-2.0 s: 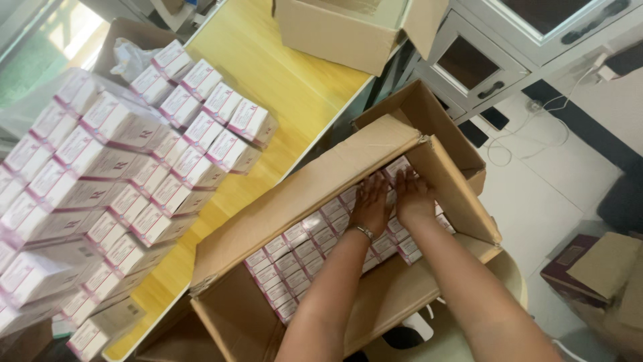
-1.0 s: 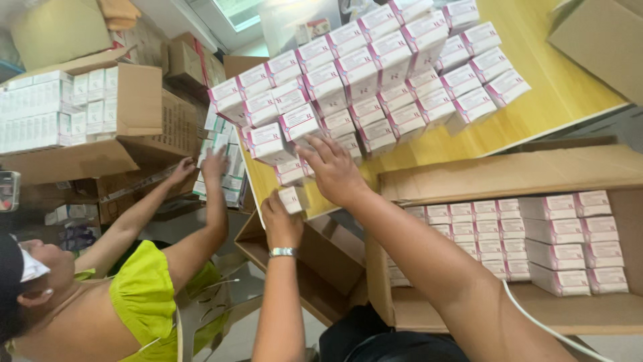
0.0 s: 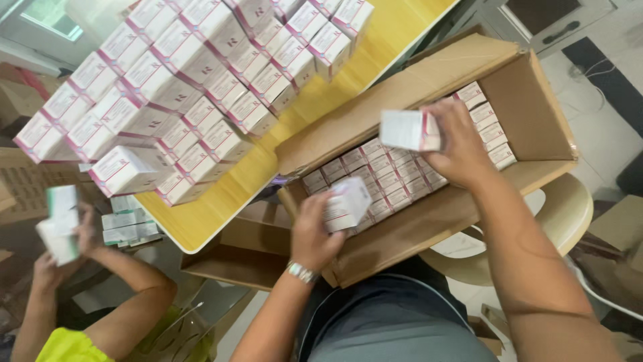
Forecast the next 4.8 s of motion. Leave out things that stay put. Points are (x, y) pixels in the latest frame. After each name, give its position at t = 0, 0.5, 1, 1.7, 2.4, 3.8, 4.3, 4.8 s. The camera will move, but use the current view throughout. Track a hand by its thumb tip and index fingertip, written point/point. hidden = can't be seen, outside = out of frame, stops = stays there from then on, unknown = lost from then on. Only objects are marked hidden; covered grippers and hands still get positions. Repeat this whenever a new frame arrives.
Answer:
white and pink medicine box: (346, 204) (447, 180) (416, 192) stops
white and pink medicine box: (410, 131) (474, 169) (468, 178) (436, 160) stops
white and pink medicine box: (175, 187) (175, 187) (175, 187) (175, 187) (187, 192) (384, 214) (343, 233) (343, 233)
white and pink medicine box: (119, 169) (119, 169) (119, 169) (119, 169) (171, 174) (408, 200) hidden hidden
white and pink medicine box: hidden hidden hidden hidden hidden (199, 162) (199, 162) (207, 181)
left hand: (340, 229)/(331, 196) (438, 196)/(434, 170) (417, 184)/(420, 163) (209, 214)/(166, 202) (207, 205)/(192, 198) (384, 221)/(381, 191) (226, 193)/(182, 163) (215, 197)/(181, 178)
right hand: (424, 148)/(426, 112) (456, 175)/(450, 162) (436, 173)/(434, 166) (178, 200)/(140, 176) (172, 182)/(121, 164) (403, 214)/(395, 197) (241, 168)/(225, 144) (228, 155)/(211, 142)

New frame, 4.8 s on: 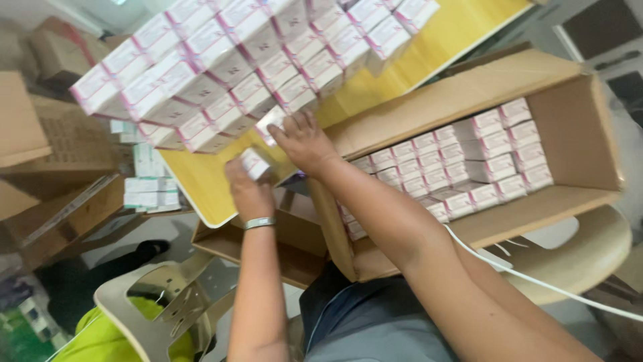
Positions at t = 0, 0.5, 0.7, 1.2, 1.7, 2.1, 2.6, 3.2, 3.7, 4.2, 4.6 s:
white and pink medicine box: (254, 164) (257, 165) (253, 172) (387, 214) (378, 197) (372, 200) (368, 209) (373, 207) (374, 206) (380, 208) (385, 204)
white and pink medicine box: (272, 124) (282, 119) (284, 126) (405, 176) (412, 189) (406, 206) (401, 211) (403, 209) (397, 208) (401, 213) (405, 212)
left hand: (259, 182)/(234, 156) (271, 177)/(237, 163) (272, 180)/(233, 175) (376, 219)/(383, 202) (387, 196)/(383, 191) (384, 197)/(382, 190) (377, 208)/(375, 202) (377, 210)/(374, 198) (373, 220)/(374, 198) (376, 222)/(378, 201) (377, 217)/(377, 202)
right hand: (285, 143)/(271, 126) (291, 134)/(274, 112) (289, 130)/(275, 117) (421, 194)/(431, 164) (421, 206)/(412, 177) (411, 204)/(405, 193) (416, 210)/(406, 198) (411, 220)/(408, 197) (402, 220)/(399, 197) (405, 225)/(401, 197) (403, 228)/(393, 203)

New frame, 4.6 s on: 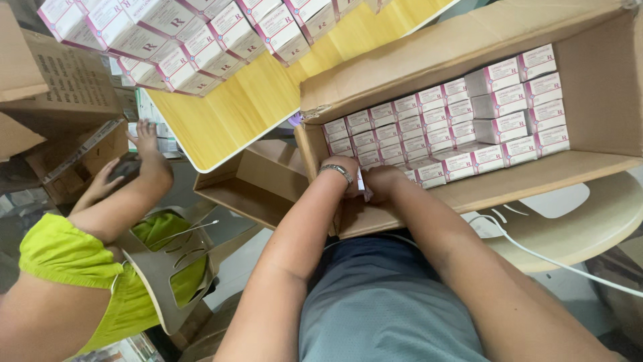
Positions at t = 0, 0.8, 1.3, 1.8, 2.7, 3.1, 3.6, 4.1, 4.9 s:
white and pink medicine box: (353, 180) (353, 201) (341, 204) (341, 199) (342, 188) stops
white and pink medicine box: (374, 188) (371, 190) (367, 204) stops
white and pink medicine box: (281, 31) (281, 31) (281, 31) (281, 31) (248, 47) (265, 83) (423, 121) (433, 123) (465, 73)
white and pink medicine box: hidden (290, 16) (290, 16) (290, 16) (265, 19) (381, 31) (464, 109) (463, 113) (473, 98)
left hand: (344, 193)/(346, 178) (353, 210)/(353, 195) (347, 207)/(345, 196) (360, 193)/(357, 186) (257, 73)/(253, 45) (283, 141)/(238, 97) (416, 148)/(422, 116) (430, 149)/(428, 120) (376, 9)/outside
right hand: (373, 205)/(365, 179) (378, 198)/(364, 180) (376, 214)/(357, 193) (361, 208)/(356, 197) (280, 41)/(268, 20) (410, 92)/(400, 35) (463, 127)/(457, 105) (455, 139)/(444, 124) outside

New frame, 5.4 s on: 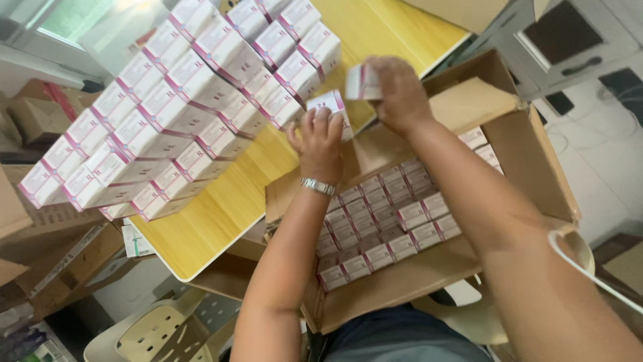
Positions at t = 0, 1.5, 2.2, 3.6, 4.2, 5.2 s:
white and pink medicine box: (329, 113) (362, 240) stops
white and pink medicine box: (365, 82) (382, 228) stops
white and pink medicine box: (280, 106) (280, 106) (294, 128) (314, 251) (317, 247) (311, 261)
white and pink medicine box: (296, 72) (296, 72) (302, 93) (331, 236) (340, 245) (330, 249)
left hand: (333, 133)/(338, 117) (360, 229)/(356, 209) (301, 141)/(299, 136) (320, 252)/(313, 242) (322, 246)/(313, 237) (222, 167)/(185, 135)
right hand: (368, 99)/(371, 63) (373, 237)/(366, 235) (303, 111)/(295, 87) (342, 248)/(329, 225) (340, 272)/(332, 231) (223, 99)/(195, 43)

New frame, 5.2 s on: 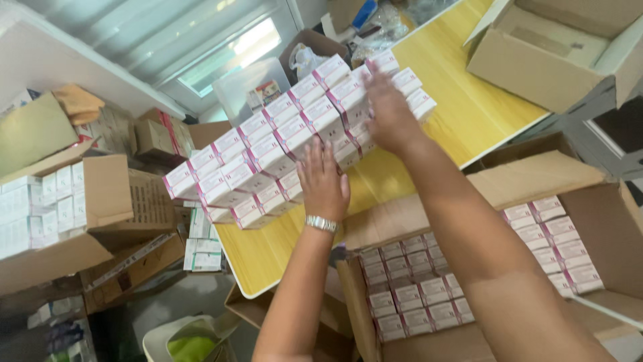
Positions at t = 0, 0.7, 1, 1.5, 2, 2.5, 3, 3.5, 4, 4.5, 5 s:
white and pink medicine box: (320, 114) (329, 108) (386, 208) (391, 241) (395, 245) (384, 254) stops
white and pink medicine box: (348, 93) (358, 101) (444, 188) (422, 239) (420, 243) (408, 249) stops
white and pink medicine box: hidden hidden (396, 109) (396, 109) (396, 109) (396, 109) (383, 121) (424, 222) (388, 236) (382, 234) (378, 234)
white and pink medicine box: (419, 104) (419, 104) (419, 104) (419, 104) (419, 104) (434, 95) (422, 115) (454, 237) (404, 234) (405, 232) (401, 228)
left hand: (344, 176)/(326, 143) (337, 131)/(338, 109) (372, 233)/(364, 197) (399, 246)/(399, 224) (410, 252)/(405, 227) (398, 145)/(388, 114) (379, 139)/(381, 126) (403, 265)/(416, 238) (392, 252)/(400, 242) (387, 242)/(391, 228) (407, 260)/(398, 238)
right hand: (364, 120)/(363, 74) (371, 109)/(364, 85) (454, 212)/(464, 172) (427, 253)/(418, 227) (425, 267)/(410, 235) (441, 116)/(440, 83) (427, 119)/(428, 101) (455, 258)/(467, 227) (403, 249)/(401, 222) (402, 245)/(410, 216) (401, 258)/(401, 250)

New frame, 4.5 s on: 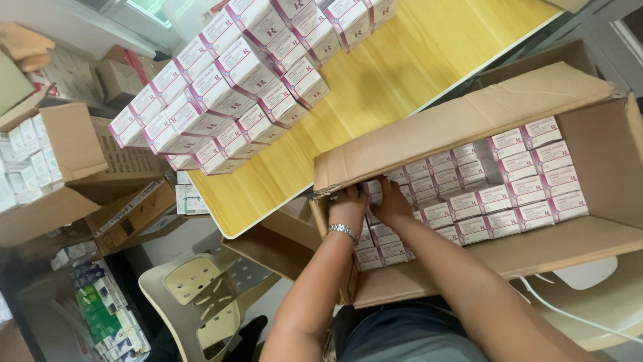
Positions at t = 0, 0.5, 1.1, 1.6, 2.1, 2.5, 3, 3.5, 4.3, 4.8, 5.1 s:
white and pink medicine box: (185, 111) (185, 111) (185, 111) (233, 102) (420, 192) (448, 172) (451, 176) hidden hidden hidden (460, 161)
white and pink medicine box: (211, 84) (211, 84) (211, 84) (259, 80) (488, 154) (477, 164) (479, 167) hidden hidden hidden (482, 155)
white and pink medicine box: (279, 102) (279, 102) (279, 102) (279, 102) (279, 102) (279, 102) (279, 102) (279, 102) (281, 115) (398, 181) (397, 180)
white and pink medicine box: (303, 78) (303, 78) (303, 78) (303, 78) (303, 78) (303, 78) (303, 78) (303, 78) (305, 83) (448, 172) (428, 165)
left hand: (357, 204)/(361, 188) (377, 220)/(367, 198) (252, 131)/(233, 106) (259, 135)/(248, 106) (414, 211)/(412, 179) (443, 186)/(452, 160) (453, 193)/(444, 156) (319, 150)/(295, 129) (284, 140)/(282, 110) (395, 197)/(402, 164) (393, 195)/(400, 167)
right hand: (372, 205)/(380, 174) (366, 220)/(368, 211) (271, 108)/(241, 80) (279, 95)/(262, 66) (498, 174)/(482, 134) (482, 172)/(466, 160) (476, 182)/(461, 160) (343, 133)/(326, 99) (312, 99)/(297, 62) (458, 191)/(464, 155) (439, 183)/(438, 152)

